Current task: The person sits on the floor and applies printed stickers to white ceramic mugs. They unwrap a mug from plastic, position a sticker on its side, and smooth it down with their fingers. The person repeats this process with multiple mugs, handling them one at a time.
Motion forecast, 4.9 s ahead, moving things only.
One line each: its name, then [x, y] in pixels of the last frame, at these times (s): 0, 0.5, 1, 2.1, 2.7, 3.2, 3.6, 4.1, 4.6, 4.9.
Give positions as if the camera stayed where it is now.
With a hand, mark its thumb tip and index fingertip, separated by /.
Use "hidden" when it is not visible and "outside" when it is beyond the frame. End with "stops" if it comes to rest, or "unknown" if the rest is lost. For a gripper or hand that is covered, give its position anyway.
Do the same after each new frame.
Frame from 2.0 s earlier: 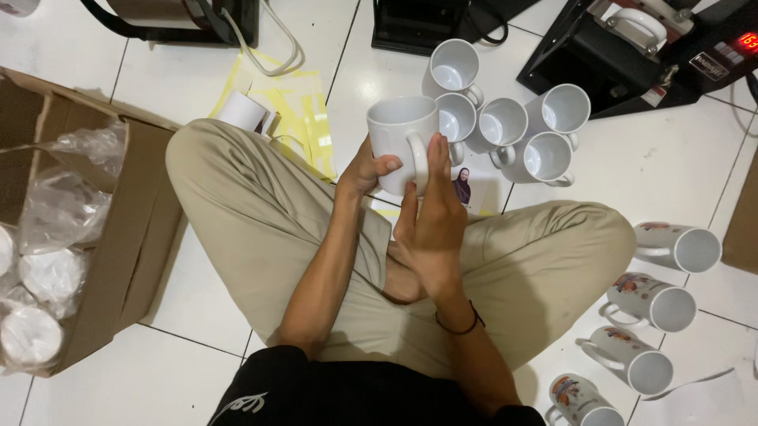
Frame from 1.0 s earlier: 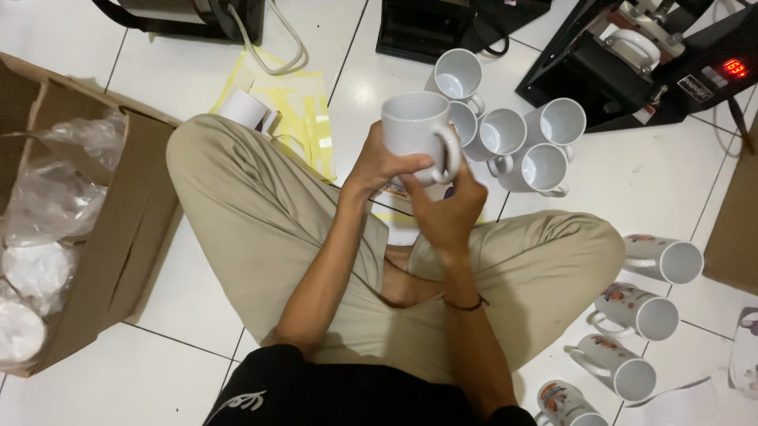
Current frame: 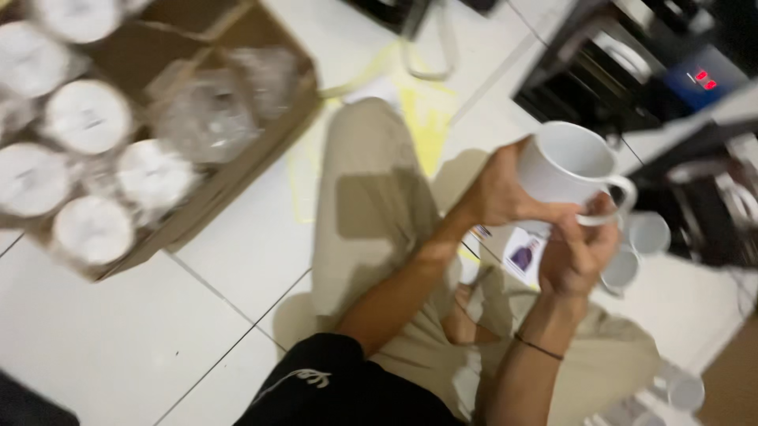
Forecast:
white ceramic mug: [566, 172] [369, 143] [389, 140] [383, 134] [394, 128] [464, 181] [505, 267] [533, 282] [535, 281] [568, 282]
printed sticker sheet: [550, 183] [381, 177] [403, 176] [398, 170] [407, 163] [507, 165] [536, 243] [565, 259] [574, 260] [592, 265]
small piece of tape: hidden hidden hidden [453, 107] [505, 98] [605, 201] [583, 278] [600, 301] [618, 300] [609, 307]
left hand: [572, 226]/[562, 157] [400, 209]/[420, 181] [397, 185]/[418, 186] [422, 184]/[389, 144] [418, 185]/[407, 147] [404, 169]/[484, 128] [512, 267]/[550, 225] [464, 330]/[578, 241] [544, 241]/[576, 240] [605, 288]/[614, 249]
right hand: [568, 217]/[599, 197] [472, 159]/[477, 144] [454, 142]/[456, 118] [457, 121]/[456, 113] [504, 101]/[513, 97] [601, 195]/[612, 221] [570, 306]/[590, 293] [617, 339]/[635, 301] [607, 264]/[626, 243] [607, 275]/[621, 244]

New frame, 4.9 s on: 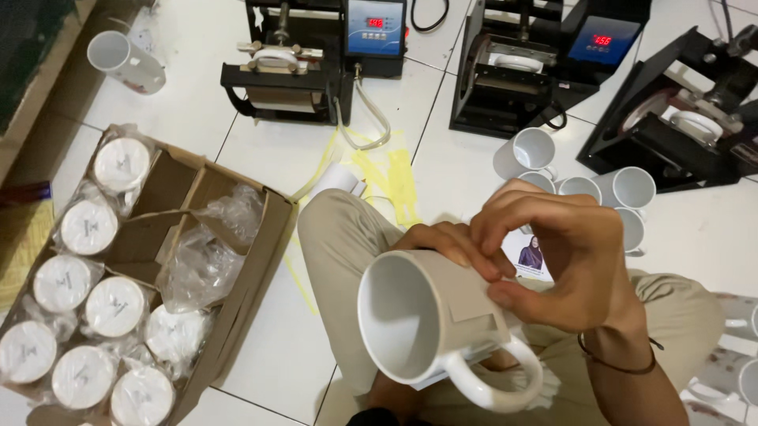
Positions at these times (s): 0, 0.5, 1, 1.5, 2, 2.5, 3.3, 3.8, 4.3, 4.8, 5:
white ceramic mug: [432, 317] [380, 310] [299, 319] [309, 253] [322, 247] [340, 214] [429, 205] [441, 205] [459, 221] [478, 227] [478, 229]
printed sticker sheet: [459, 290] [400, 289] [295, 314] [308, 240] [327, 224] [349, 184] [437, 241] [451, 244] [471, 250] [491, 257] [491, 260]
small piece of tape: hidden hidden hidden hidden [408, 204] [422, 208] [478, 221] [473, 236] [498, 231] [500, 225] hidden
left hand: [453, 313]/[464, 274] [403, 285]/[452, 267] [289, 364]/[290, 300] [278, 263]/[288, 243] [368, 253]/[354, 218] [433, 239]/[389, 202] [456, 214]/[426, 179] [478, 209]/[419, 185] [482, 229]/[419, 182] [490, 243]/[428, 192] [501, 253]/[450, 199]
right hand: [483, 290]/[488, 258] [474, 346]/[480, 255] [550, 170]/[524, 156] [415, 229]/[405, 205] [409, 210]/[409, 207] [419, 250]/[426, 204] [481, 218]/[513, 196] [471, 226]/[538, 168] [482, 236]/[526, 177] [520, 213]/[546, 188] [583, 312]/[596, 317]

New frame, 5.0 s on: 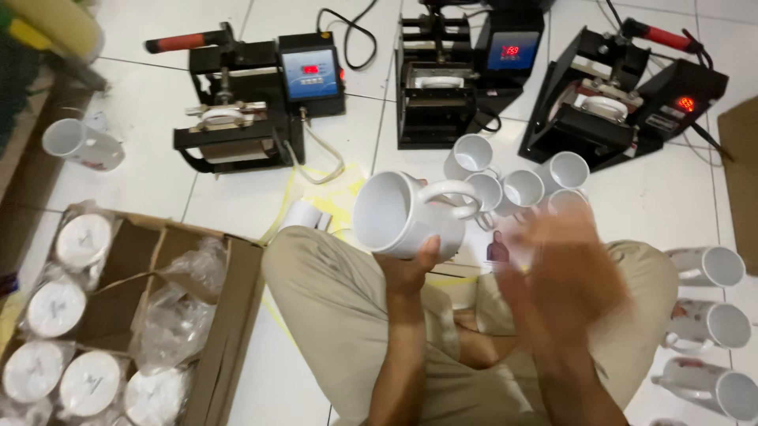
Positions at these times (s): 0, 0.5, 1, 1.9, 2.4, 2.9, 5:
white ceramic mug: [406, 217] [385, 194] [435, 222] [424, 163] [425, 157] stops
white ceramic mug: [156, 399] [156, 399] [156, 399] [156, 399] [156, 399] [153, 385] [446, 230]
clear plastic wrap: [160, 405] [160, 405] [160, 405] [160, 405] [160, 405] [140, 402] [343, 377]
printed sticker sheet: [417, 239] [393, 214] [427, 254] [419, 177] [417, 171] stops
left hand: [446, 238]/[392, 199] [424, 224]/[381, 194] [450, 263]/[437, 194] [428, 214]/[408, 180] [367, 210]/[348, 181] outside [277, 401]/[278, 369]
right hand: [508, 268]/[523, 271] [461, 301]/[480, 277] [480, 244]/[469, 258] [433, 188]/[423, 203] [400, 216]/[401, 201] outside [470, 245]/[471, 235]

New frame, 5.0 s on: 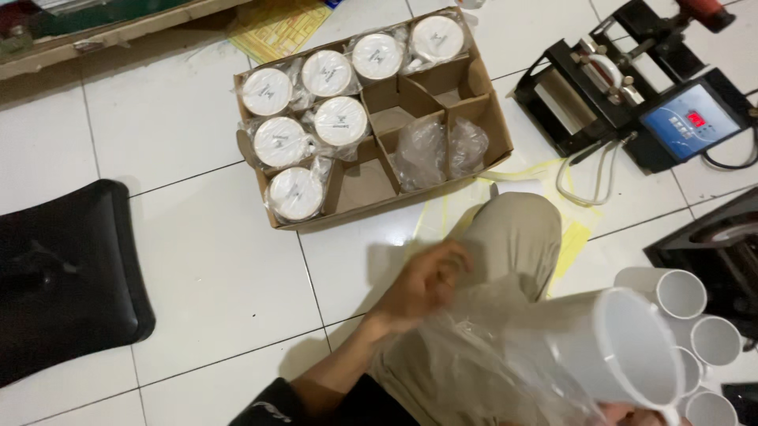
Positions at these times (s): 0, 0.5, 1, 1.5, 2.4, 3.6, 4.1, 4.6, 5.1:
white ceramic mug: [604, 349] [621, 330] [647, 423] outside outside [657, 395] [648, 375] stops
clear plastic wrap: [497, 349] [441, 132] [419, 148] [452, 172] stops
printed sticker sheet: [588, 368] [588, 368] [588, 368] [588, 368] [595, 375] [667, 416] [672, 401] [665, 396] [659, 389]
left hand: [461, 304]/[471, 285] [410, 170]/[417, 159] [401, 161]/[397, 159] [566, 371]/[597, 364] [557, 361]/[594, 355] outside/[704, 393] outside/[690, 382] outside/[683, 389] [680, 355]/[689, 360]
right hand: [625, 389]/[628, 383] [650, 400]/[645, 369] outside outside outside outside outside outside outside

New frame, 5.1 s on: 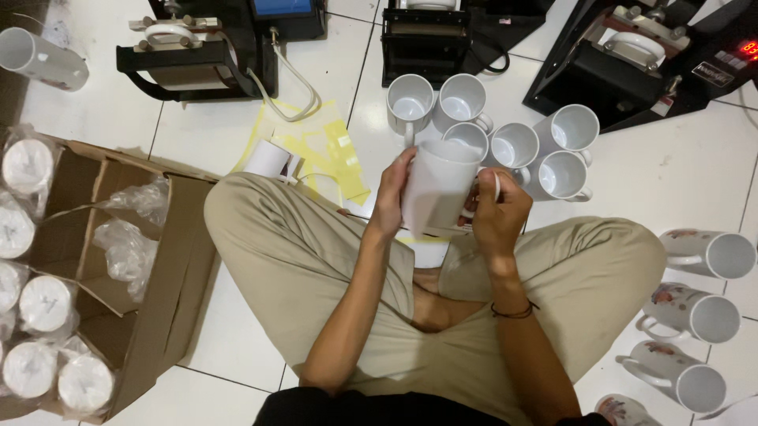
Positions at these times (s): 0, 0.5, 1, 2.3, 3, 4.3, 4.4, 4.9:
white ceramic mug: [444, 183] [456, 178] [446, 185] [413, 183] stops
printed sticker sheet: [436, 193] [453, 190] [443, 195] [407, 190] [414, 193] [413, 194] [414, 195] [410, 189]
left hand: [403, 167]/[431, 151] [448, 189]/[451, 165] [454, 206]/[435, 173] [411, 190]/[402, 174] [428, 198]/[421, 172] [426, 204]/[419, 170] [428, 201]/[422, 171] [426, 194]/[417, 174]
right hand: [489, 173]/[478, 206] [502, 170]/[488, 198] [491, 173]/[483, 204] [432, 206]/[478, 165] [426, 227]/[453, 187] [429, 227]/[452, 189] [430, 227]/[453, 189] [438, 243]/[446, 180]

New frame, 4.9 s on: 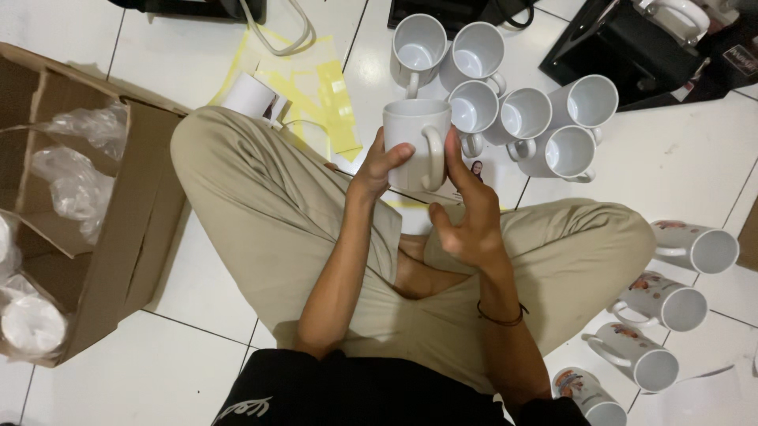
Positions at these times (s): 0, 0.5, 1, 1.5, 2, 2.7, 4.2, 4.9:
left hand: [425, 155]/[416, 132] [432, 158]/[421, 127] [422, 159]/[417, 124] [433, 161]/[423, 124] [435, 167]/[423, 129] [408, 149]/[412, 133] [434, 166]/[429, 133] [430, 167]/[424, 125]
right hand: [432, 210]/[451, 141] [432, 191]/[458, 149] [425, 197]/[454, 154] [429, 195]/[455, 154] [429, 194]/[457, 154] [432, 194]/[463, 150] [430, 190]/[460, 153] [432, 189]/[456, 150]

